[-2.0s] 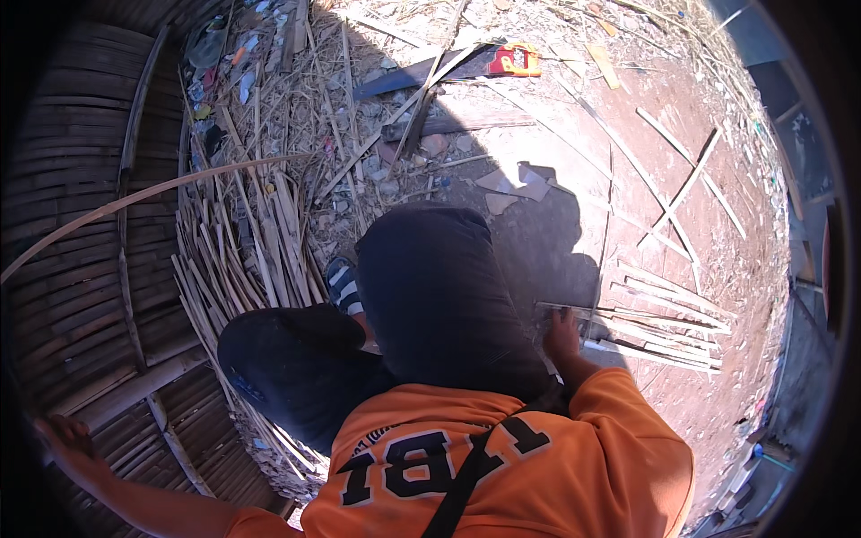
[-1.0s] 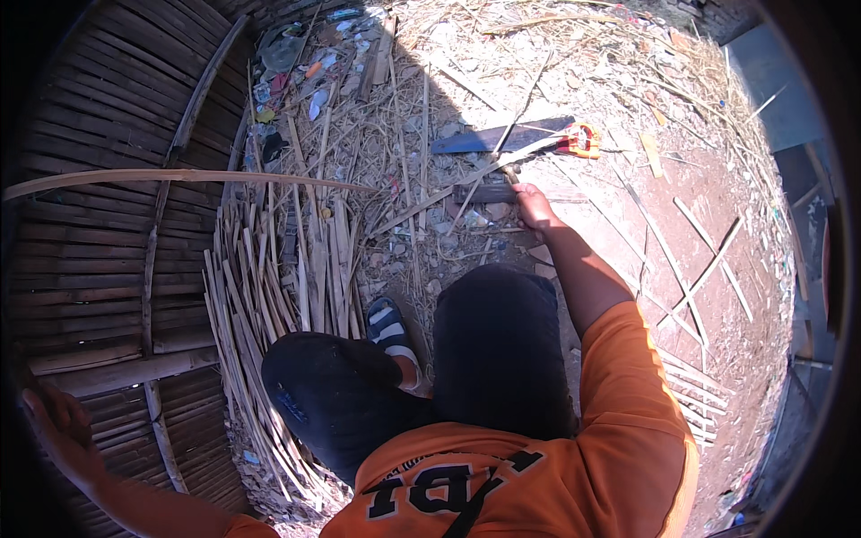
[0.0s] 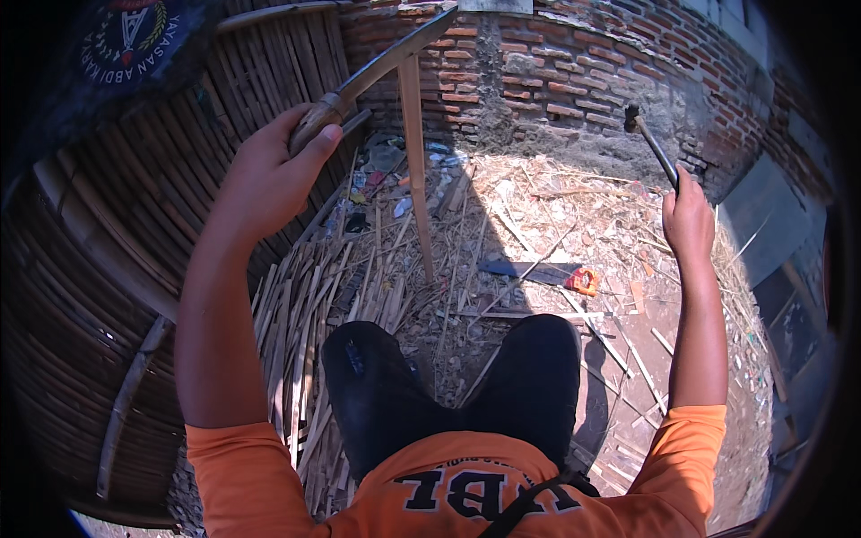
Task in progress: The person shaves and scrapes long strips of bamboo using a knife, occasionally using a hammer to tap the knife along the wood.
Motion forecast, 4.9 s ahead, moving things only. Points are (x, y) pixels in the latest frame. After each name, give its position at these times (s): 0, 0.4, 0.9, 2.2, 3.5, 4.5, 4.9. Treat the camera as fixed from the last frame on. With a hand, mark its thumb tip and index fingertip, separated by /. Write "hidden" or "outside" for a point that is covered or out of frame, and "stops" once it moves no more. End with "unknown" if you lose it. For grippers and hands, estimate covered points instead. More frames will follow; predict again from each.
knife with wooden handle: (366, 77) (361, 78) (343, 86) (351, 104) (347, 118) (352, 142) (357, 156)
hammer with dark handle: (657, 151) (587, 16) (478, 21) (470, 38) (467, 34) (460, 60) (458, 96)
long bamboo strip: (416, 168) (412, 167) (397, 170) (401, 180) stops
left hand: (337, 124)/(318, 118) (336, 123)/(315, 122) (322, 129)/(303, 130) (331, 152)/(304, 139) (329, 163)/(309, 160) (337, 184)/(318, 182) (343, 196)/(324, 193)
right hand: (670, 188)/(679, 167) (602, 44)/(599, 13) (536, 51)/(528, 25) (532, 58)/(522, 37) (509, 60)/(503, 33) (499, 89)/(493, 62) (496, 122)/(494, 99)

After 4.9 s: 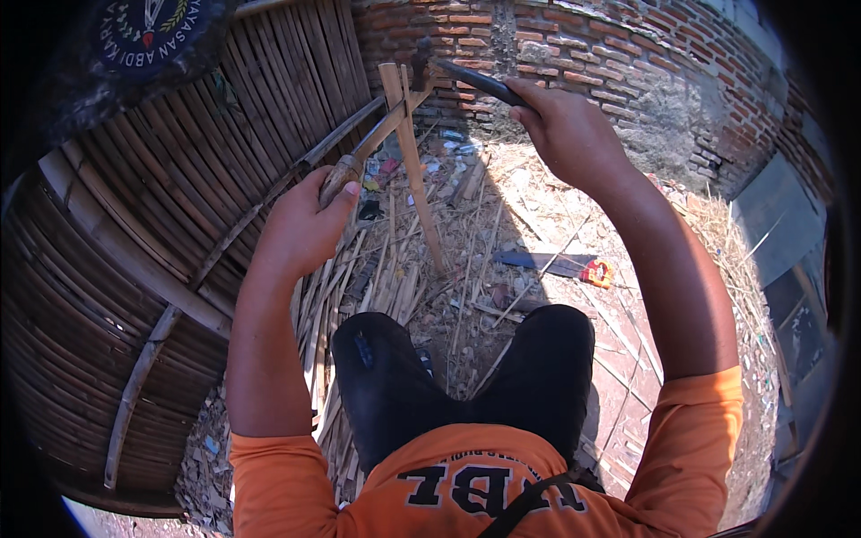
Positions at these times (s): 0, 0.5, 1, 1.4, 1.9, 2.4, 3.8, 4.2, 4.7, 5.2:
knife with wooden handle: (371, 141) (374, 147) (385, 159) (395, 173) (389, 178) (397, 178) (435, 192) (447, 188) (439, 182) (416, 193)
hammer with dark handle: (476, 81) (483, 47) (475, 108) (475, 121) (500, 91) (486, 127) (452, 168) (477, 161) (471, 166) (450, 171)
long bamboo strip: (413, 169) (411, 169) (417, 167) (423, 171) (415, 174) (424, 167) (436, 145) (431, 136) (422, 133) (404, 136)
left hand: (358, 182)/(337, 180) (358, 195)/(335, 184) (366, 204)/(346, 194) (376, 217)/(355, 204) (371, 223)/(352, 211) (382, 224)/(357, 213) (412, 208)/(418, 202) (363, 275)/(372, 292) (406, 353)/(414, 365) (404, 357)/(409, 368)
right hand: (517, 108)/(514, 84) (521, 82)/(520, 57) (505, 135)/(506, 114) (507, 151)/(509, 134) (529, 136)/(533, 116) (514, 157)/(518, 138) (418, 221)/(450, 210) (440, 223)/(471, 204) (431, 230)/(461, 211) (406, 238)/(445, 223)

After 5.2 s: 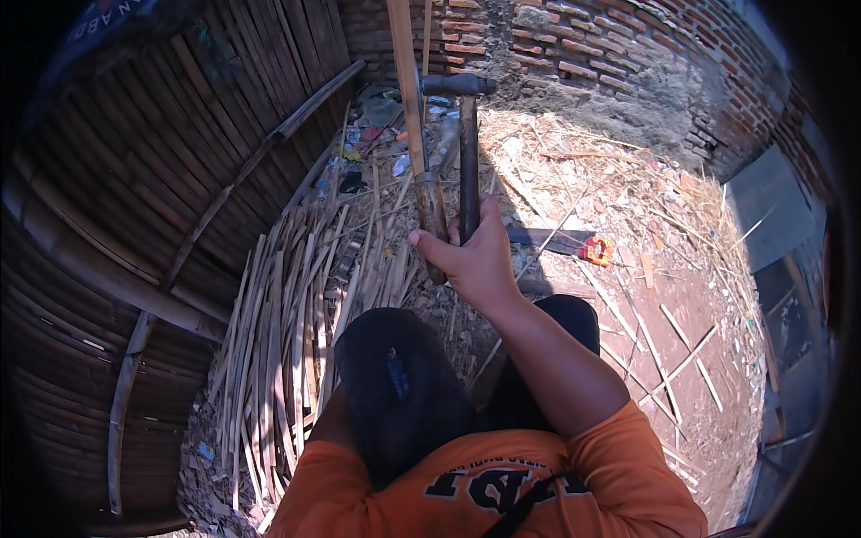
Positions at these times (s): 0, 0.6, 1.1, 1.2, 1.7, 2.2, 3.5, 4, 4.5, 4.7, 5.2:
knife with wooden handle: (425, 178) (400, 174) (400, 140) (404, 136) (417, 132) (422, 137) (424, 141) (425, 145) stops
hammer with dark handle: (468, 151) (451, 155) (497, 134) (543, 98) (543, 125) (559, 114) (540, 131) (560, 114) (528, 135) (552, 116) (552, 120)
long bamboo strip: (410, 105) (392, 111) (430, 118) (433, 119) (449, 116) (455, 117) (457, 129) stops
left hand: (398, 347)/(405, 358) (377, 220)/(381, 225) (373, 188)/(346, 190) (373, 186)/(343, 187) (378, 181)/(353, 174) (383, 182)/(357, 177) (383, 186)/(362, 180) stops
right hand: (414, 234)/(460, 215) (381, 235)/(431, 213) (502, 197)/(511, 181) (546, 159)/(546, 147) (567, 165)/(563, 154) (574, 167)/(568, 154) (564, 168)/(559, 157) (572, 166)/(562, 154) (549, 174)/(545, 164) (569, 166)/(562, 155) (563, 166)/(556, 154)

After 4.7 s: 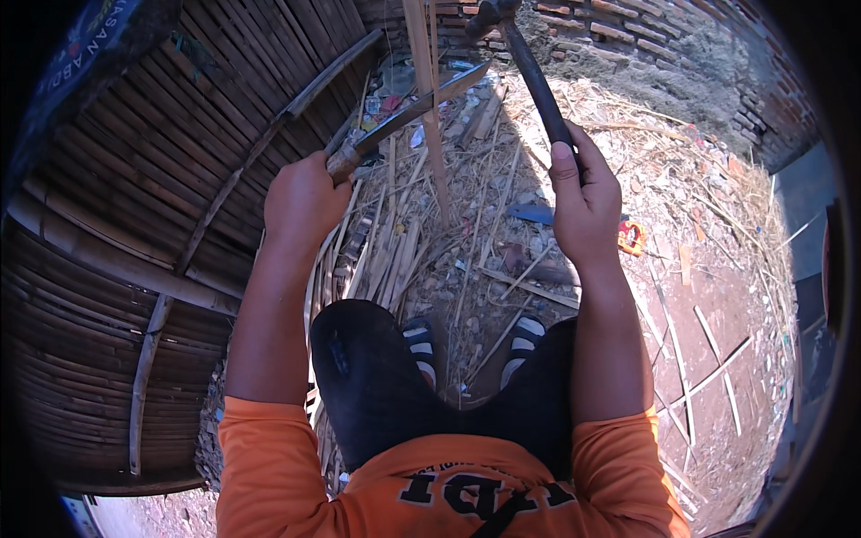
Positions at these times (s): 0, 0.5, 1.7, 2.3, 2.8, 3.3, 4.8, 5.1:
knife with wooden handle: (393, 125) (392, 128) (392, 132) (391, 133) (392, 136) (394, 138) (399, 152) (399, 153)
hammer with dark handle: (533, 78) (540, 83) (517, 97) (526, 85) (520, 96) (497, 121) (488, 130) (486, 135)
long bamboo strip: (428, 101) (426, 103) (425, 104) (423, 106) (423, 110) (422, 108) (420, 119) (420, 120)
left hand: (345, 177)/(327, 174) (345, 180)/(328, 176) (344, 183)/(326, 178) (347, 182)/(328, 180) (348, 188)/(329, 181) (352, 186)/(332, 182) (359, 203)/(340, 195) (368, 197)/(347, 192)
right hand: (555, 144)/(555, 128) (553, 143)/(551, 126) (536, 149)/(537, 134) (544, 148)/(540, 131) (531, 155)/(531, 140) (517, 159)/(520, 148) (505, 171)/(512, 161) (503, 172)/(510, 162)

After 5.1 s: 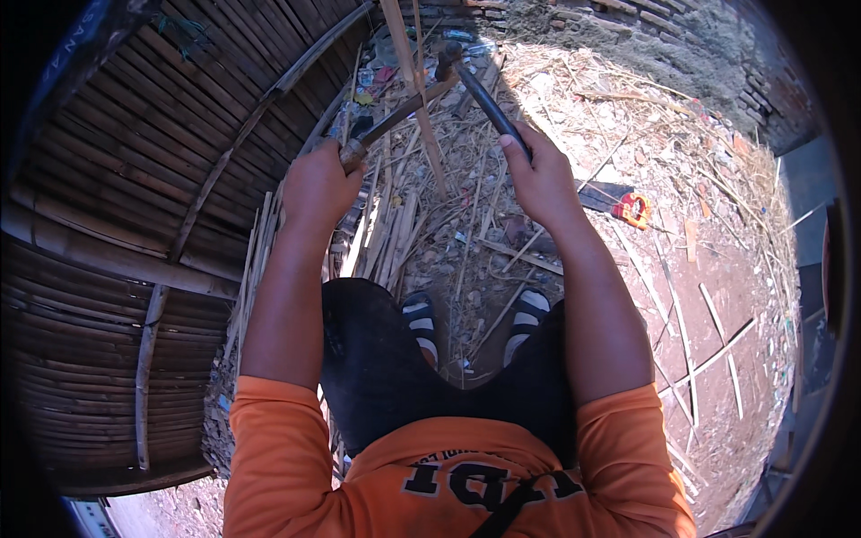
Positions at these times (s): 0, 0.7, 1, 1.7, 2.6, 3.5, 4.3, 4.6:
knife with wooden handle: (390, 121) (409, 121) (396, 122) (388, 128) (387, 132) (391, 140) (399, 152) (399, 147)
hammer with dark handle: (484, 100) (516, 45) (486, 66) (460, 89) (458, 75) (453, 98) (453, 139) (457, 98)
long bamboo strip: (412, 86) (431, 91) (414, 90) (406, 95) (401, 101) (401, 103) (412, 105) (410, 108)
left hand: (359, 169)/(337, 165) (377, 168)/(359, 163) (370, 170)/(352, 166) (365, 172)/(346, 168) (363, 179)/(344, 171) (365, 185)/(349, 179) (375, 188)/(359, 185) (376, 189)/(362, 185)
right hand: (504, 138)/(511, 128) (529, 102)/(534, 93) (509, 113)/(514, 106) (485, 124)/(492, 116) (480, 119)/(488, 107) (470, 135)/(481, 123) (470, 164)/(479, 156) (469, 140)/(479, 129)

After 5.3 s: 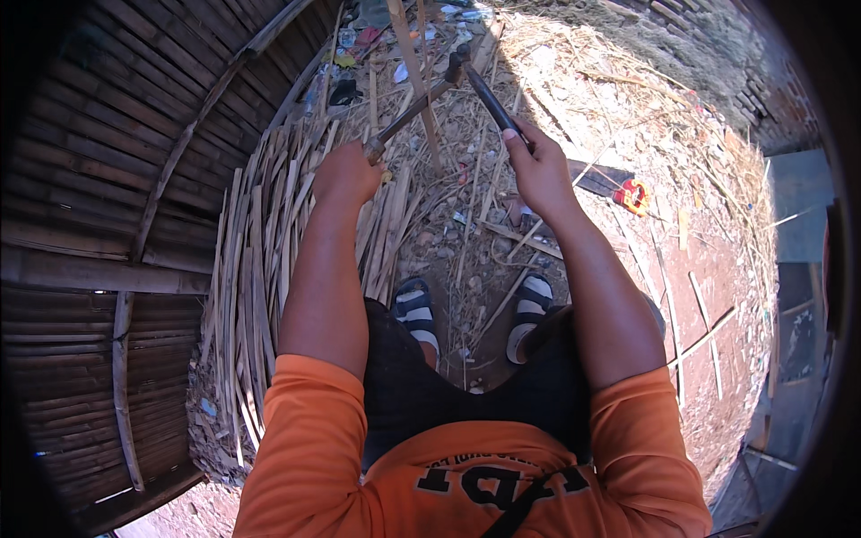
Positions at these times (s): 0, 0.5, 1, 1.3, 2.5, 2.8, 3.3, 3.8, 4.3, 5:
knife with wooden handle: (402, 120) (404, 120) (413, 122) (411, 128) (416, 127) (413, 132) (419, 135) (420, 136) (420, 137) (424, 152)
hammer with dark handle: (486, 94) (479, 86) (477, 73) (483, 105) (494, 76) (486, 83) (488, 79) (489, 84) (490, 87) (485, 108)
long bamboo strip: (413, 73) (419, 78) (431, 83) (426, 80) (427, 85) (424, 89) (429, 90) (426, 91) (425, 93) (432, 98)
left hand: (380, 168)/(360, 162) (380, 167)/(360, 160) (389, 167)/(370, 162) (388, 169)/(368, 163) (395, 173)/(376, 167) (392, 176)/(374, 172) (398, 177)/(379, 172) (397, 180)/(379, 172) (398, 181)/(380, 176) (396, 190)/(375, 182)
right hand: (506, 131)/(511, 121) (499, 121)/(503, 111) (500, 112)/(500, 101) (501, 134)/(503, 124) (508, 118)/(507, 109) (502, 119)/(501, 113) (503, 117)/(504, 106) (503, 121)/(506, 110) (502, 128)/(503, 114) (501, 138)/(502, 132)

